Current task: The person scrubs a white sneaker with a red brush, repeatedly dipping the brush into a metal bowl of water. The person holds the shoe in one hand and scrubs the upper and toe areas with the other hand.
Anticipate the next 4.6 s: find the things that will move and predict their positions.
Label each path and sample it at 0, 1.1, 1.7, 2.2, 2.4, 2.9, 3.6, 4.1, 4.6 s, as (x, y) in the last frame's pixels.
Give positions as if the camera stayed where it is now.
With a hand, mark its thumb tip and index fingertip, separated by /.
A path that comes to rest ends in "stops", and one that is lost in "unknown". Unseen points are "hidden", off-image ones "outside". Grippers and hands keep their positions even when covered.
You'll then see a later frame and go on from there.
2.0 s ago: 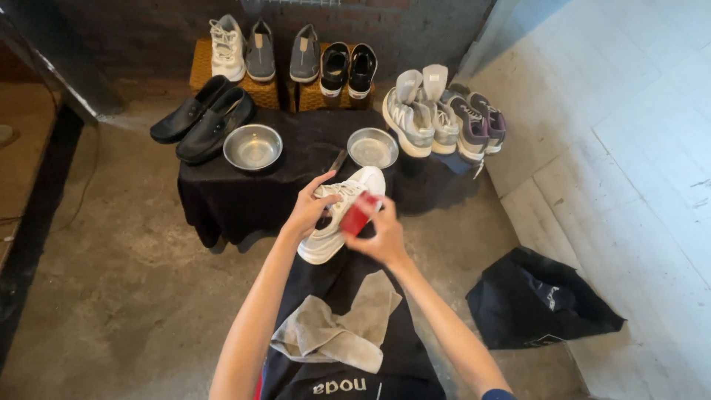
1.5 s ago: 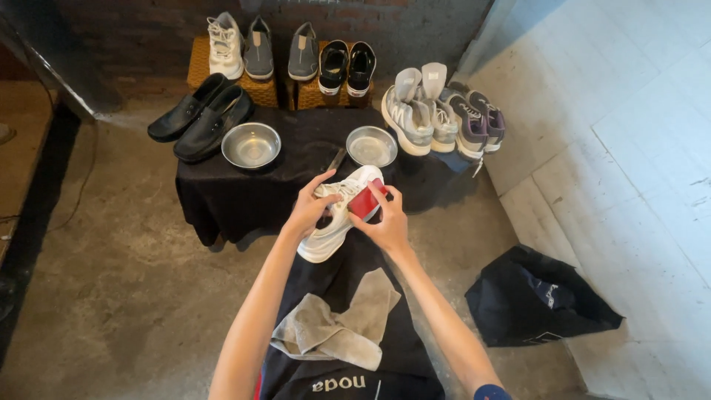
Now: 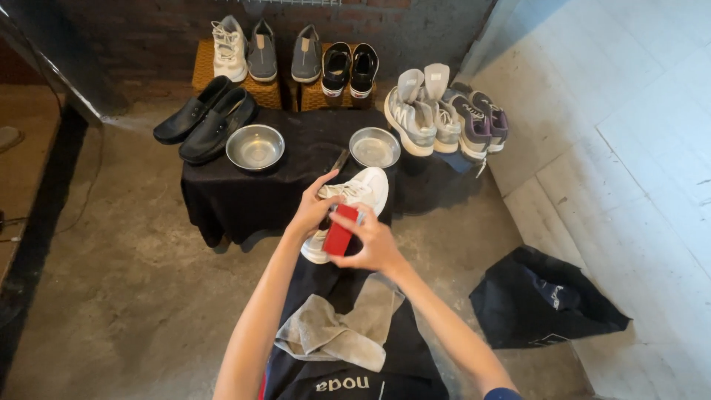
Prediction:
red scrubbing brush: (341, 230) (353, 218) (377, 199) (387, 183) (382, 190) (373, 203) (372, 197) (341, 231) (342, 224)
right hand: (330, 263)/(332, 216) (333, 246)/(346, 199) (359, 223)/(370, 185) (370, 203)/(382, 169) (368, 214)/(375, 177) (356, 229)/(365, 187) (353, 215)/(372, 181) (324, 260)/(333, 215) (328, 250)/(336, 210)

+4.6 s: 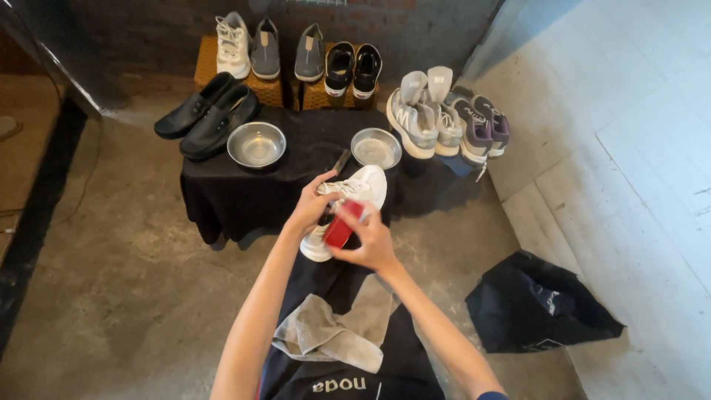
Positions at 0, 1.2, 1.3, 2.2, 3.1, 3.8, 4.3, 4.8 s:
red scrubbing brush: (343, 224) (377, 192) (359, 209) (356, 221) (369, 205) (409, 149) (381, 138) (379, 130)
left hand: (344, 196)/(337, 172) (347, 200)/(341, 172) (346, 200)/(339, 173) (346, 204)/(341, 175) (345, 205)/(341, 176) (342, 201)/(338, 174) (332, 195)/(326, 172) (330, 202)/(324, 180)
right hand: (328, 250)/(337, 210) (359, 209)/(376, 176) (341, 233)/(356, 191) (341, 253)/(350, 205) (351, 229)/(365, 190) (393, 156)/(416, 137) (368, 147)/(384, 131) (365, 134)/(384, 121)

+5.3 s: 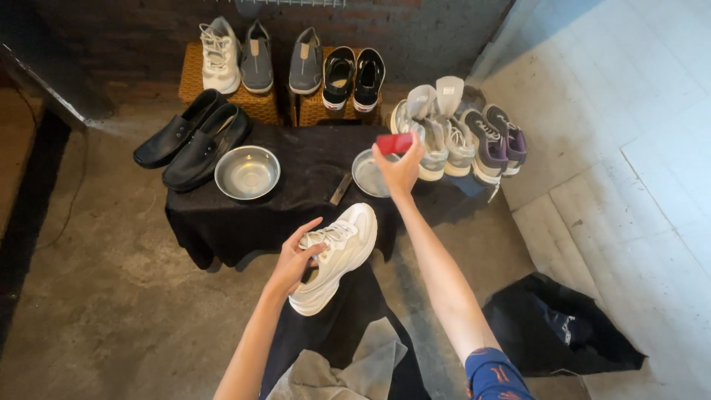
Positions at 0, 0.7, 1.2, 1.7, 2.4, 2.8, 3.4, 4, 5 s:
red scrubbing brush: (394, 143) (387, 170) (392, 171) (385, 169) (394, 205) (377, 241) (343, 276) (335, 285) (351, 266)
left hand: (325, 247)/(318, 220) (325, 247)/(318, 219) (328, 245)/(320, 217) (327, 246)/(320, 218) (331, 245)/(324, 218) (333, 255)/(327, 224) (336, 252)/(333, 225) stops
right hand: (374, 147)/(413, 130) (369, 177)/(404, 156) (376, 182)/(409, 158) (369, 181)/(401, 156) (377, 215)/(408, 192) (358, 262)/(384, 224) (328, 307)/(335, 259) (323, 316)/(328, 266) (335, 296)/(347, 245)

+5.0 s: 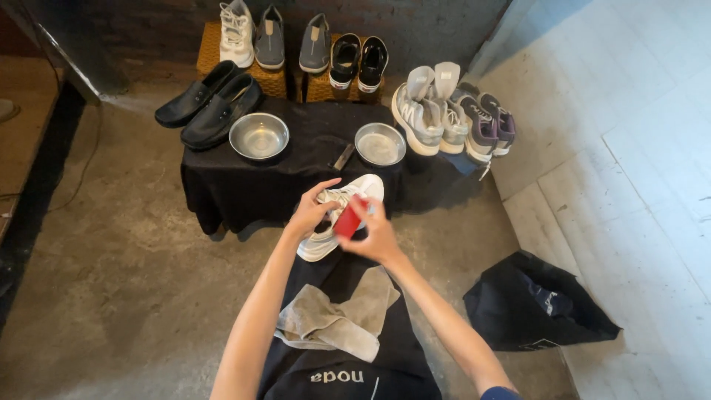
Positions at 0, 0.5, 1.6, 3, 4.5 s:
red scrubbing brush: (351, 218) (374, 196) (383, 185) (332, 233) (379, 187)
right hand: (336, 245)/(349, 199) (359, 220)/(370, 179) (366, 205)/(383, 167) (314, 260)/(330, 215) (376, 212)/(369, 173)

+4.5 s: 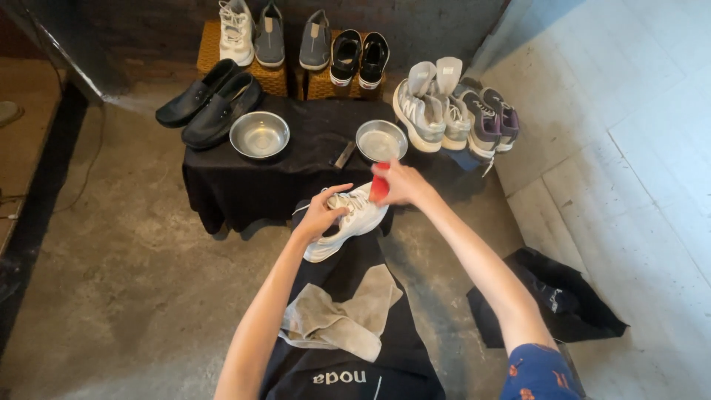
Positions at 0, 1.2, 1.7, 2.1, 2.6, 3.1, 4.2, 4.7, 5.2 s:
red scrubbing brush: (380, 183) (374, 197) (371, 191) (372, 177) (372, 182) (368, 189) (370, 185) (372, 182) (379, 182)
right hand: (377, 209)/(370, 170) (396, 216)/(363, 180) (391, 209)/(366, 174) (384, 194)/(369, 158) (385, 199)/(369, 161) (386, 209)/(359, 176) (372, 169)/(361, 164) (378, 167)/(366, 158) (386, 173)/(375, 158)

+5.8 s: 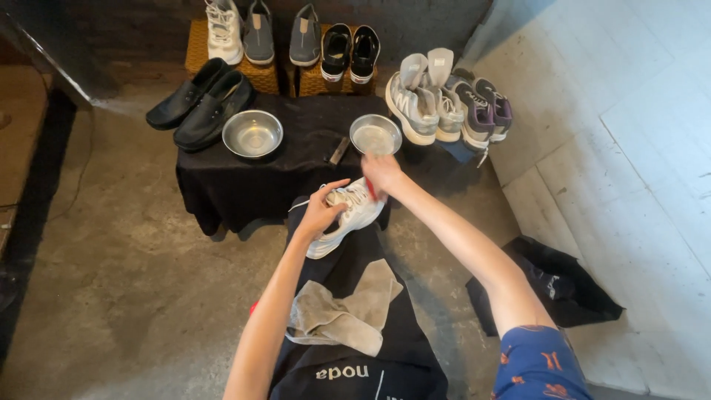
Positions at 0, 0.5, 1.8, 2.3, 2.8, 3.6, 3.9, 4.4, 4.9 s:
red scrubbing brush: (371, 186) (372, 182) (373, 178) (370, 177) (376, 171) (376, 170) (377, 172) (377, 190) (373, 199)
right hand: (386, 184)/(366, 164) (388, 205)/(372, 169) (381, 201)/(377, 167) (375, 200)/(378, 162) (378, 194)/(383, 157) (379, 197)/(378, 150) (381, 197)/(377, 151) (382, 216)/(372, 167) (376, 225)/(370, 176)

